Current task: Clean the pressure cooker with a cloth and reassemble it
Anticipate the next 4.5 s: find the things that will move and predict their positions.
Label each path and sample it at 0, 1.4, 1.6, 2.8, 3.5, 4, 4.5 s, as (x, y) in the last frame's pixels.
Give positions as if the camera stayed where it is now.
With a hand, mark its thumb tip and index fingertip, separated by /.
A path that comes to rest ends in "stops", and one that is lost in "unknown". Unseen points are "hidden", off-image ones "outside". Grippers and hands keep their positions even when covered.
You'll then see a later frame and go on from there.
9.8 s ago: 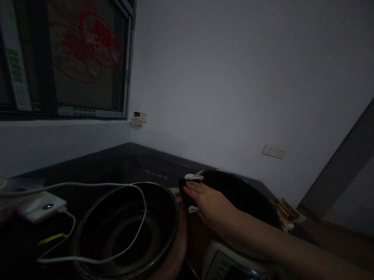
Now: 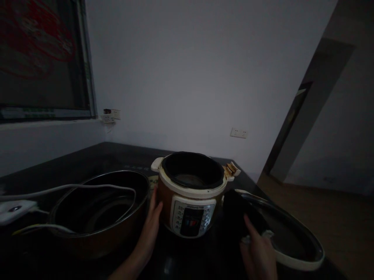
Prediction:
black cloth with white edging: (243, 216) (169, 228) (171, 234) (172, 237) (190, 213) (198, 237) (164, 223)
left hand: (161, 200)/(156, 188) (182, 173)/(184, 182) (182, 174)/(184, 183) (179, 173)/(184, 182) stops
right hand: (242, 214)/(239, 210) (169, 243)/(161, 230) (172, 258)/(164, 242) (174, 255)/(166, 242) (197, 226)/(180, 217) (205, 254)/(190, 248) (168, 246)/(161, 231)

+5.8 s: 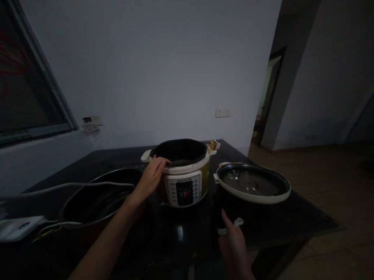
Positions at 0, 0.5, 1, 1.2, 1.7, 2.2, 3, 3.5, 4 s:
black cloth with white edging: (228, 215) (211, 200) (193, 185) (185, 170) (196, 195) (202, 192) (200, 176) (199, 166) hidden
left hand: (166, 161)/(171, 165) (165, 161)/(171, 166) (164, 161)/(171, 166) (164, 161)/(171, 166) (164, 161)/(171, 166) (164, 161)/(171, 166) (162, 161)/(170, 166) (156, 157)/(164, 162) (155, 155)/(162, 158)

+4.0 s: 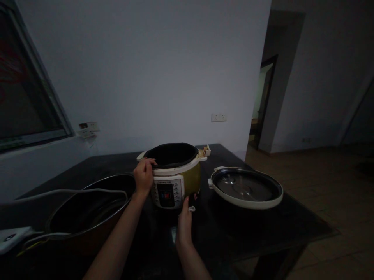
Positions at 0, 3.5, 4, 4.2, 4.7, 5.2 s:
left hand: (148, 161)/(156, 163) (160, 163)/(163, 168) stops

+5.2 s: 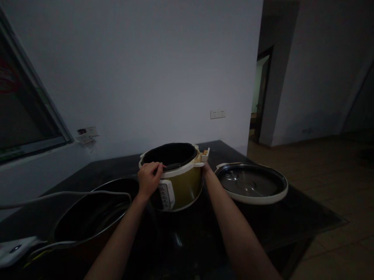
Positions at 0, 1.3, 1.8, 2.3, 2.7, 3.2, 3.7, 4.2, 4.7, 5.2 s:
black cloth with white edging: hidden hidden (194, 195) (170, 218) (176, 225) (182, 230) (190, 229) (182, 219) (176, 219) (177, 232)
gold and white pressure cooker body: (172, 177) (172, 177) (172, 177) (177, 178) (179, 178) stops
left hand: (161, 164)/(165, 169) (163, 164)/(166, 169) (163, 163)/(166, 169) (172, 162)/(174, 170) (177, 163)/(178, 171) (179, 165)/(181, 172) (168, 198)/(176, 184) (177, 225)/(169, 211) (178, 227)/(180, 217) (173, 228)/(173, 224)

